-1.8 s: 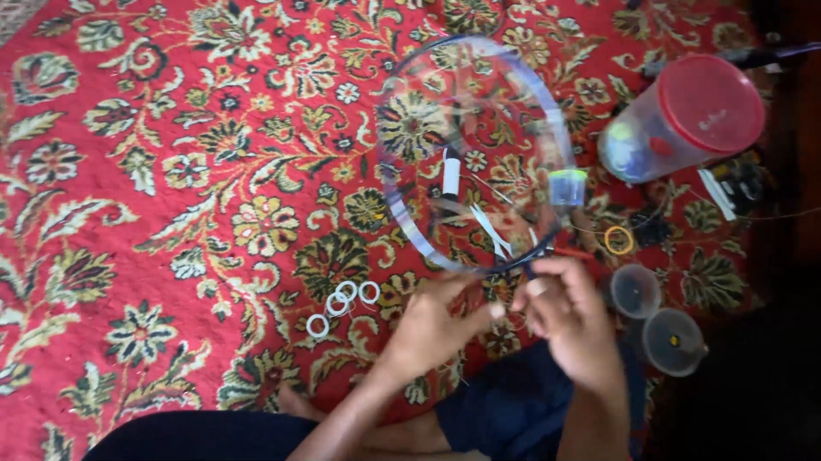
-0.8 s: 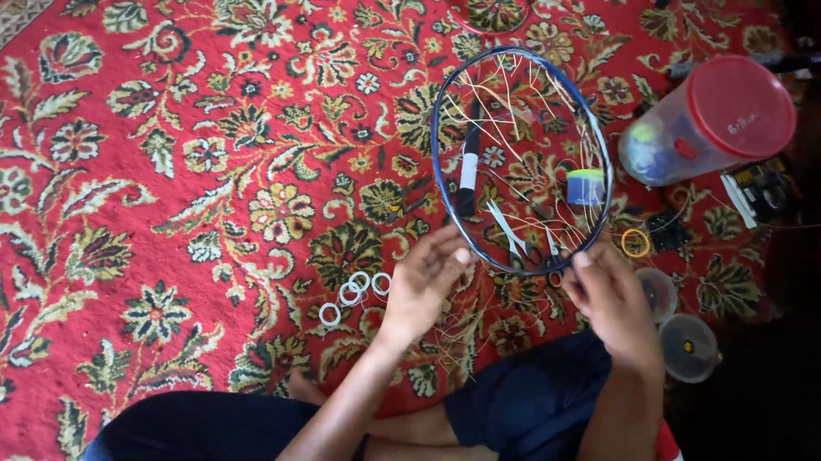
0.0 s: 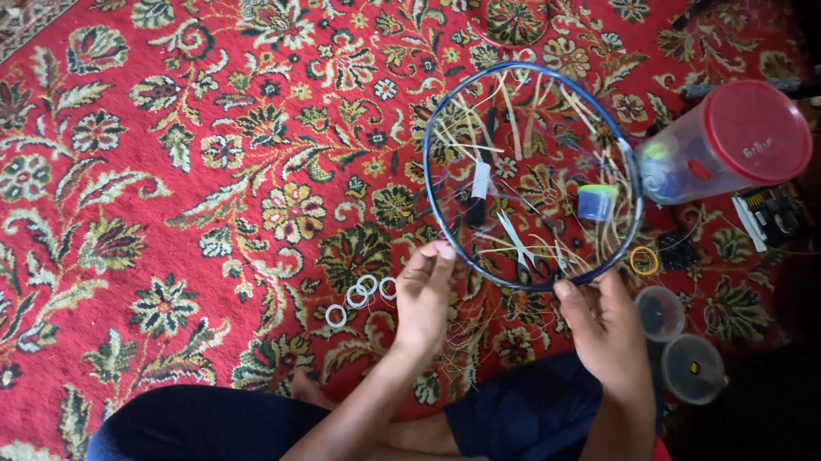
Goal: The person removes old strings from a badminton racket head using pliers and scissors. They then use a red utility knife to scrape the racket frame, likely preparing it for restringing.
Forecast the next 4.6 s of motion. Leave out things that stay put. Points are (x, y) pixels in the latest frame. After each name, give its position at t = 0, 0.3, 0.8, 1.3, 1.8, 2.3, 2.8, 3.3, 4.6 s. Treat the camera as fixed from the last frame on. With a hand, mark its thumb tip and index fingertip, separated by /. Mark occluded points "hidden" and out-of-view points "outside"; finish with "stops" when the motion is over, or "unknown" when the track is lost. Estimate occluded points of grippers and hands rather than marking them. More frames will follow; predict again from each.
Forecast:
blue badminton racket with cut strings: (534, 179) (623, 179) (602, 172) (541, 188) (529, 193) (458, 221) (497, 188) (530, 161) (471, 193)
left hand: (449, 251)/(457, 248) (370, 233)/(370, 232) (487, 282)/(480, 251) (444, 250)/(441, 229) (436, 246)/(438, 233) (401, 247)/(397, 249) (455, 293)/(457, 295) (466, 390)/(485, 383) (551, 441)/(538, 438)
right hand: (563, 291)/(563, 275) (631, 293)/(634, 289) (618, 275)/(615, 285) (574, 288)/(570, 287) (563, 297)/(560, 276) (517, 308)/(525, 298) (546, 284)/(552, 272) (572, 265)/(571, 254) (535, 278)/(533, 271)

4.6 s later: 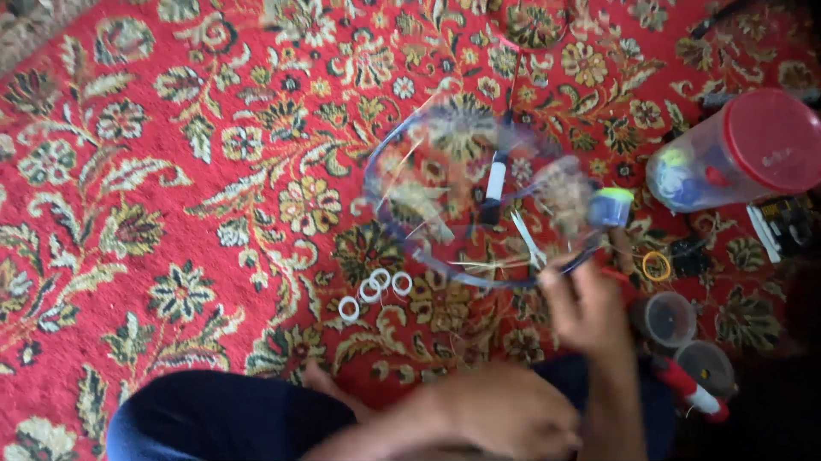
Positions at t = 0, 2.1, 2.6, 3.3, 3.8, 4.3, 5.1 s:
blue badminton racket with cut strings: (485, 196) (679, 171) (586, 265) (614, 360) (598, 364) (653, 359) (574, 360)
left hand: (558, 445)/(544, 442) (482, 310)/(478, 305) (447, 219)/(481, 218) (529, 273)/(533, 277) (519, 268)/(521, 271) (502, 292)/(502, 293) (536, 277)/(543, 273)
right hand: (546, 283)/(543, 276) (667, 308)/(664, 292) (599, 388)/(584, 379) outside/(609, 460) outside outside outside

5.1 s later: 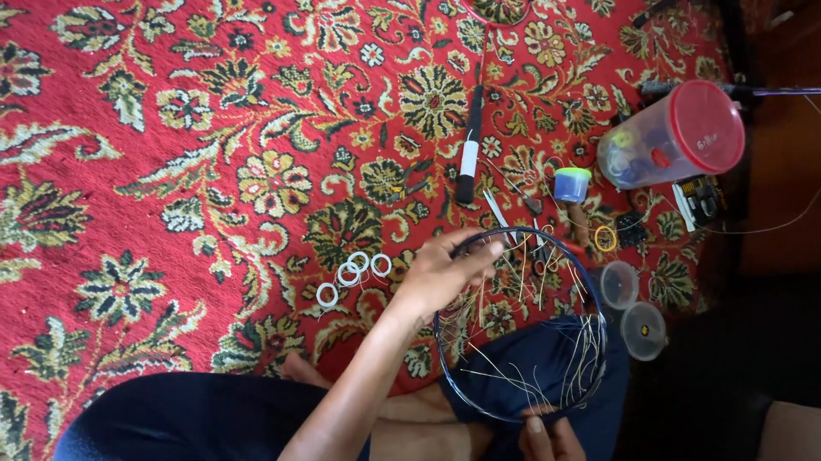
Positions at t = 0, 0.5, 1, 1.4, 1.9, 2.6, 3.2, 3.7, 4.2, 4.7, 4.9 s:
blue badminton racket with cut strings: (521, 327) (518, 324) (572, 314) (547, 323) (540, 328) (567, 323) (580, 318) stops
left hand: (499, 253)/(501, 248) (484, 236)/(488, 224) (462, 294)/(464, 284) (480, 243)/(491, 232) (484, 241)/(490, 227) (413, 225)/(426, 228) (498, 252)/(504, 247) (495, 266)/(499, 264) (480, 262)/(485, 259) (506, 279)/(504, 279) (509, 273)/(508, 264)
right hand: (534, 422)/(526, 414) (531, 420)/(523, 411) (575, 420)/(571, 395) (556, 426)/(599, 414) (546, 428)/(579, 405) (560, 429)/(588, 410) (572, 423)/(599, 401) (573, 423)/(596, 400) (565, 422)/(582, 400) (569, 419)/(585, 397) (571, 418)/(587, 396)

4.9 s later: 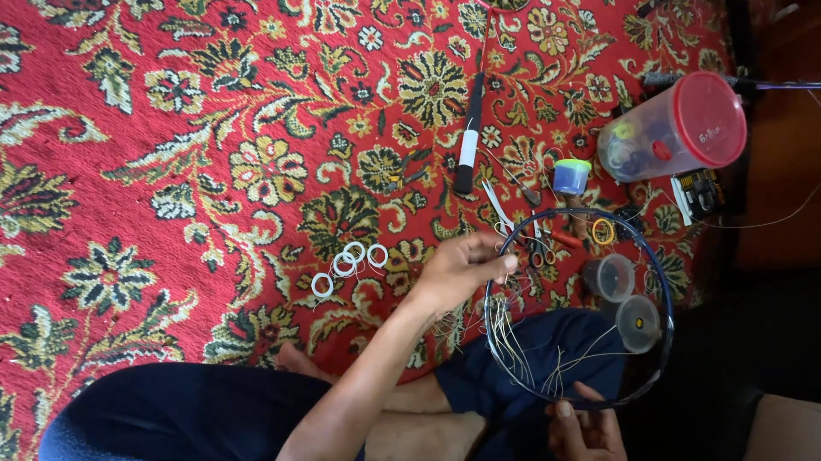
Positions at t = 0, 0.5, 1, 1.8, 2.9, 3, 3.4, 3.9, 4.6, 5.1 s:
blue badminton racket with cut strings: (579, 309) (571, 311) (607, 309) (634, 295) (629, 294) (619, 292) (617, 296) (645, 295) (639, 281) (526, 221)
left hand: (510, 265)/(509, 255) (495, 233)/(495, 225) (492, 284)/(489, 247) (513, 290)/(528, 279) (486, 252)/(490, 241) (480, 240)/(480, 232) (470, 277)/(476, 278) (431, 253)/(421, 235) (520, 310)/(504, 273) unknown
right hand: (565, 409)/(581, 388) (558, 413)/(576, 390) (588, 407)/(603, 389) (606, 397)/(619, 375) (597, 397)/(613, 375) (591, 398)/(605, 375) (596, 401)/(606, 379) (614, 398)/(625, 376) (613, 379)/(621, 357) (539, 314)/(540, 297)

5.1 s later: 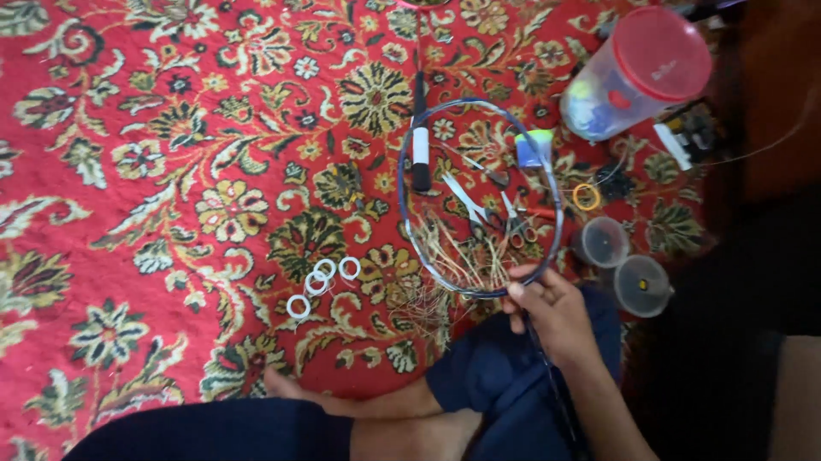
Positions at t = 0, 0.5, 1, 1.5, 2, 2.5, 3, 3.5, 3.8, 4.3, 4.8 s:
blue badminton racket with cut strings: (481, 201) (471, 209) (474, 210) (476, 210) (478, 207) (477, 207) (465, 211) (459, 217) (451, 222) (437, 229) (419, 230)
right hand: (516, 289)/(516, 271) (507, 297)/(503, 287) (509, 302)/(507, 293) (511, 296)/(508, 289) (510, 293)/(508, 286) (505, 291)/(505, 284) (490, 298)/(493, 289) (484, 303)/(486, 296) (478, 307)/(479, 299) (466, 309)/(467, 304) (453, 317)/(455, 309)

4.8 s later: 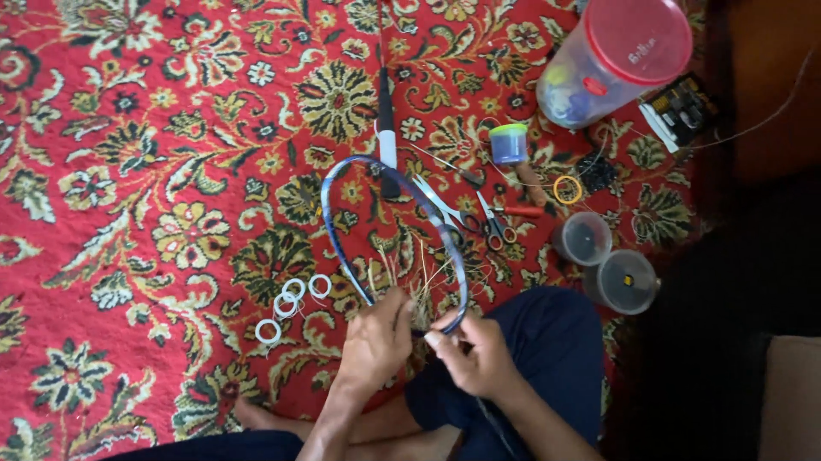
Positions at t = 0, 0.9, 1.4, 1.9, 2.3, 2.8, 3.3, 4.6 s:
blue badminton racket with cut strings: (395, 248) (414, 236) (484, 213) (469, 219) (438, 234) (448, 233) (458, 227) (477, 214)
left hand: (406, 307)/(405, 307) (349, 276)/(355, 278) (381, 334)/(388, 327) (454, 346)/(427, 301) (452, 308)/(463, 315) (431, 296)/(452, 296) (434, 316)/(441, 325) (431, 355)/(433, 364)
right hand: (432, 341)/(434, 332) (451, 331)/(451, 319) (518, 296)/(507, 290) (511, 299)/(495, 289) (483, 310)/(469, 282) (489, 310)/(477, 281) (499, 303)/(486, 286) (514, 297)/(499, 277)

